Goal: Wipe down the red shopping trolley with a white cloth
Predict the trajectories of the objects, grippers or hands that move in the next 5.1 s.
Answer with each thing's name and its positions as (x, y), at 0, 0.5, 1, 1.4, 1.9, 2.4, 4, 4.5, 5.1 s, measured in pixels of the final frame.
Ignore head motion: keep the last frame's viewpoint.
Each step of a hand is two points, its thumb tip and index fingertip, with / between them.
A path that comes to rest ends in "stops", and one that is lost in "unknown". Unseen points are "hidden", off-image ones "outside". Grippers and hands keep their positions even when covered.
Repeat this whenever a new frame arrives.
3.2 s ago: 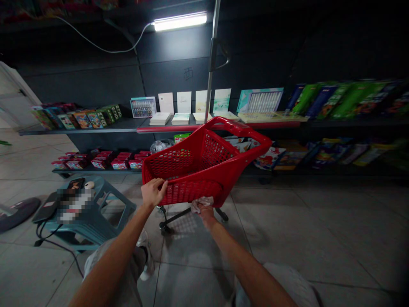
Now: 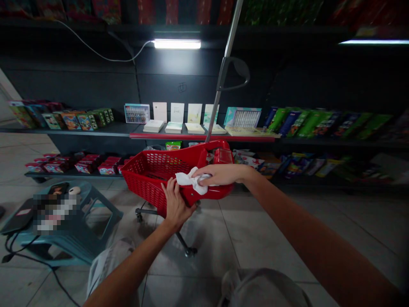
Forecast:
red shopping trolley: (174, 177) (174, 178) (180, 179) (180, 180) (182, 178) (182, 178) (168, 180) (158, 178) (166, 183)
white cloth: (191, 180) (197, 171) (230, 147) (223, 156) (190, 184) (221, 160) (211, 137) (199, 160) (169, 182)
left hand: (196, 201)/(180, 180) (184, 204)/(172, 182) (178, 208)/(165, 182) (175, 204)/(164, 179) (173, 203)/(164, 177) (167, 198)/(157, 173) (187, 223)/(182, 227) (195, 197)/(196, 187) (133, 192)/(143, 193)
right hand: (200, 185)/(191, 182) (203, 172)/(197, 171) (237, 148)/(235, 144) (229, 160)/(224, 156) (201, 194)/(192, 186) (229, 165)/(222, 161) (220, 137)/(218, 128) (206, 163)/(206, 155) (179, 188)/(175, 185)

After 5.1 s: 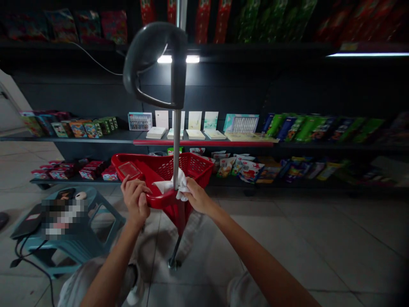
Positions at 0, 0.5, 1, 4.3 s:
red shopping trolley: (171, 186) (175, 184) (174, 182) (180, 172)
white cloth: (174, 185) (191, 179) (202, 179) (220, 179)
left hand: (143, 194)/(151, 195) (130, 183)/(136, 176) (154, 177)/(150, 177) (166, 175)/(160, 171)
right hand: (184, 191)/(180, 188) (197, 185)/(191, 178) (208, 184)/(201, 176) (200, 183)/(201, 173)

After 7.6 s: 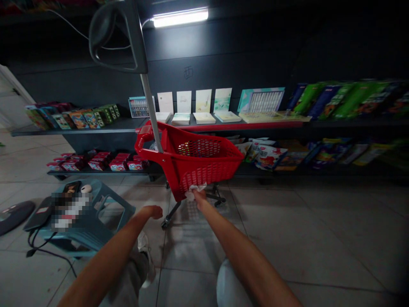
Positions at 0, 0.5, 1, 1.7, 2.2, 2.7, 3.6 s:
red shopping trolley: (189, 164) (189, 164) (189, 164) (187, 163) (185, 160) (183, 163) (175, 169)
white cloth: hidden hidden (207, 164) (225, 156) (223, 168) (222, 178) (216, 177)

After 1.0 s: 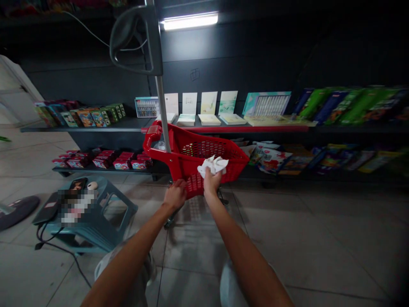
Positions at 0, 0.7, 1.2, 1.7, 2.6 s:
red shopping trolley: (194, 164) (192, 163) (191, 160) (188, 163) (181, 169)
white cloth: (213, 165) (231, 157) (228, 169) (226, 179) (222, 178)
left hand: (184, 190)/(188, 185) (184, 186)/(186, 172) (184, 188)/(184, 172) (179, 188)/(178, 170) (171, 188)/(162, 175)
right hand: (208, 167)/(215, 162) (227, 169)/(229, 159) unknown

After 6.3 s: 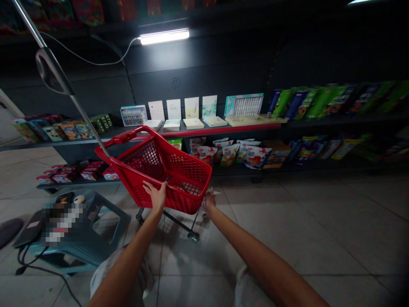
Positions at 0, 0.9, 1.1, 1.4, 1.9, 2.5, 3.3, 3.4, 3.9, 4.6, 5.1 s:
red shopping trolley: (161, 176) hidden hidden hidden hidden (179, 179) stops
white cloth: hidden (202, 172) (203, 175) (193, 174) (197, 175) (198, 172) (197, 133) (195, 134) (171, 154) (166, 144) (171, 171)

